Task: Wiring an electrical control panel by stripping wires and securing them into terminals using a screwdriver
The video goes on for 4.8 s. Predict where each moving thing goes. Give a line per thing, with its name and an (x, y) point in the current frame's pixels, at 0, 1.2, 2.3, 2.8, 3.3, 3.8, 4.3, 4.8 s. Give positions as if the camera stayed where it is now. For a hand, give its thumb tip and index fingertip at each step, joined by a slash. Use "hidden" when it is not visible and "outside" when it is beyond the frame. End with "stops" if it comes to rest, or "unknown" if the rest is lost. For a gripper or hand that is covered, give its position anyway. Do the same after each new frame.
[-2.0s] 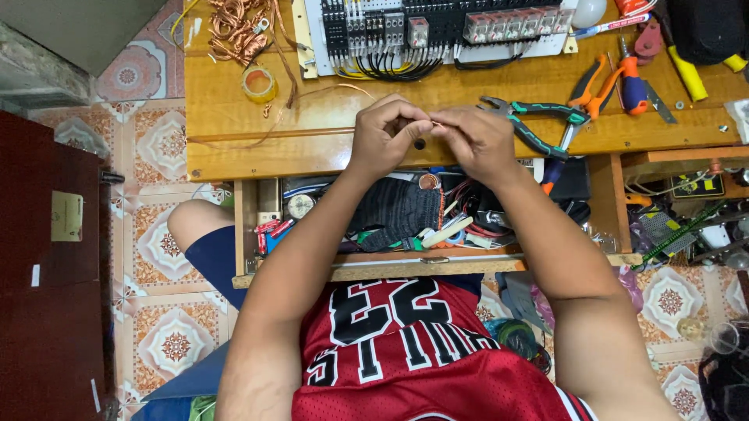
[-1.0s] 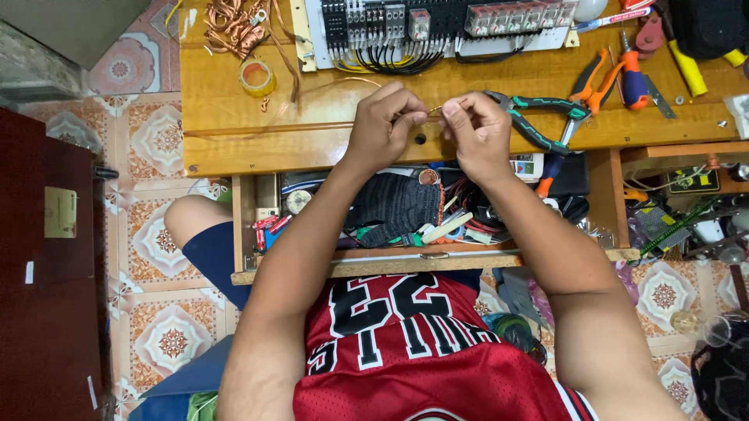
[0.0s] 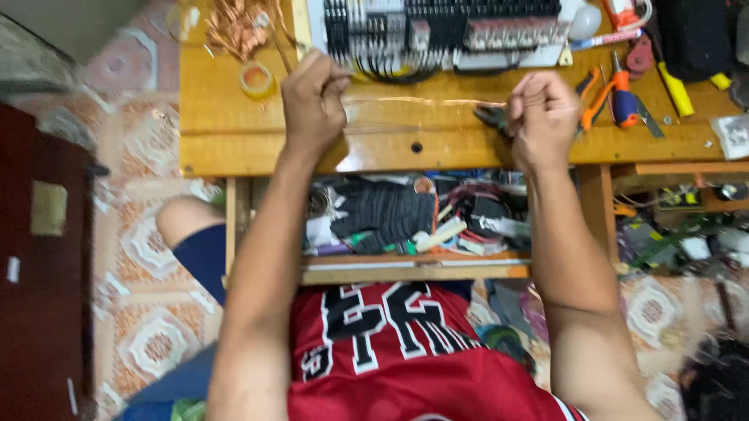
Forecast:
thin stranded copper wire: (415, 101) (420, 100) (421, 113) (428, 122) (407, 91) (390, 89) (397, 93) (361, 86)
left hand: (349, 73)/(347, 91) (116, 73)/(114, 62) (406, 114)/(409, 106) (430, 128)/(430, 121) (388, 100)/(389, 105) (421, 112)/(422, 115) (410, 120)/(412, 118) (85, 49)/(90, 50)
right hand: (533, 69)/(524, 89) (565, 60)/(550, 75) (450, 132)/(455, 101) (443, 120)/(444, 116) (471, 96)/(468, 99) (435, 130)/(439, 121) (413, 150)/(420, 139) (451, 123)/(451, 122)

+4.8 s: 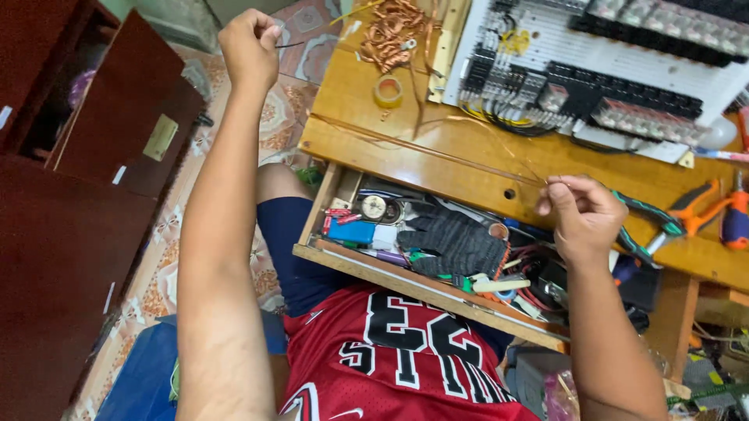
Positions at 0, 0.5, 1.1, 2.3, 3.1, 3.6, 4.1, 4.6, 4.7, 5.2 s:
thin stranded copper wire: (480, 125) (466, 120) (470, 129) (522, 161) (558, 174) (541, 196) (554, 158) (545, 209) (547, 209) (540, 175)
left hand: (272, 29)/(276, 32) (288, 26)/(287, 28) (407, 57)/(406, 58) (625, 199)/(628, 195) (549, 166)/(548, 164) (529, 194)/(530, 194) (542, 166)/(543, 163) (541, 205)/(535, 205) (547, 207)/(543, 204) (532, 182)/(529, 178)
right hand: (553, 185)/(553, 184) (545, 185)/(544, 187) (544, 191)/(550, 189) (631, 179)/(639, 176) (574, 181)/(578, 179) (562, 186)/(566, 189) (558, 180)/(559, 181) (554, 193)/(556, 196) (556, 194)/(554, 198) (551, 177)/(555, 179)

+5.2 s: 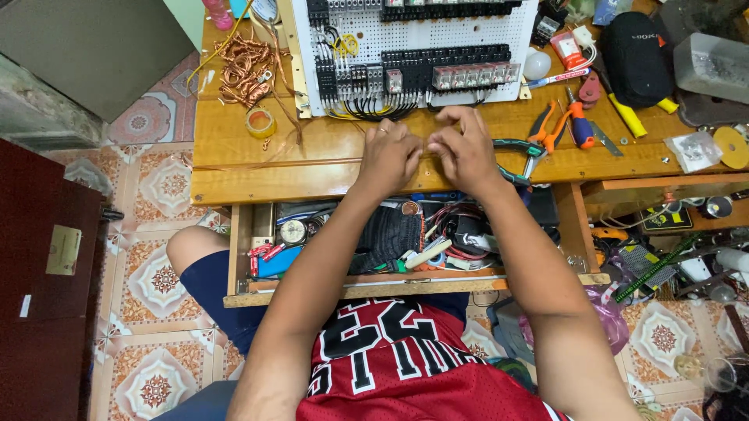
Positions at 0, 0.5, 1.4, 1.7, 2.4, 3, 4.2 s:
thin stranded copper wire: (424, 143) (427, 157) (424, 142) (429, 139) (429, 153) (424, 137) (450, 121)
left hand: (422, 151)/(418, 149) (427, 154)/(427, 157) (421, 144)/(421, 143) (425, 136)/(420, 140) (426, 156)/(424, 150) (421, 134)/(417, 133) (382, 162)/(383, 118)
right hand: (430, 141)/(435, 141) (439, 146)/(437, 147) (428, 142)/(427, 141) (436, 134)/(442, 148) (431, 147)/(437, 149) (440, 142)/(444, 158) (508, 107)/(508, 121)

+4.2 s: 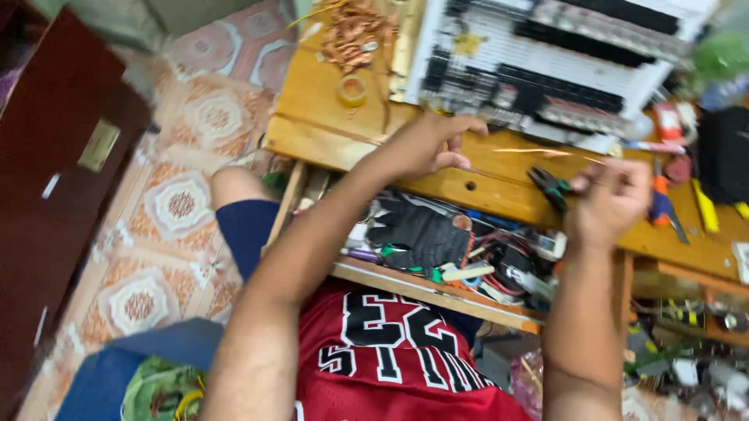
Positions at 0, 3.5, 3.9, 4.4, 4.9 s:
thin stranded copper wire: (541, 152) (429, 112) (532, 137) (509, 163) (470, 185)
left hand: (468, 170)/(487, 127) (326, 89)/(326, 92) (479, 105)/(477, 101) (488, 151)/(506, 121) (480, 173)/(494, 148)
right hand: (610, 158)/(602, 172) outside (650, 144)/(646, 157) (534, 146)/(536, 149) (495, 174)/(505, 177)

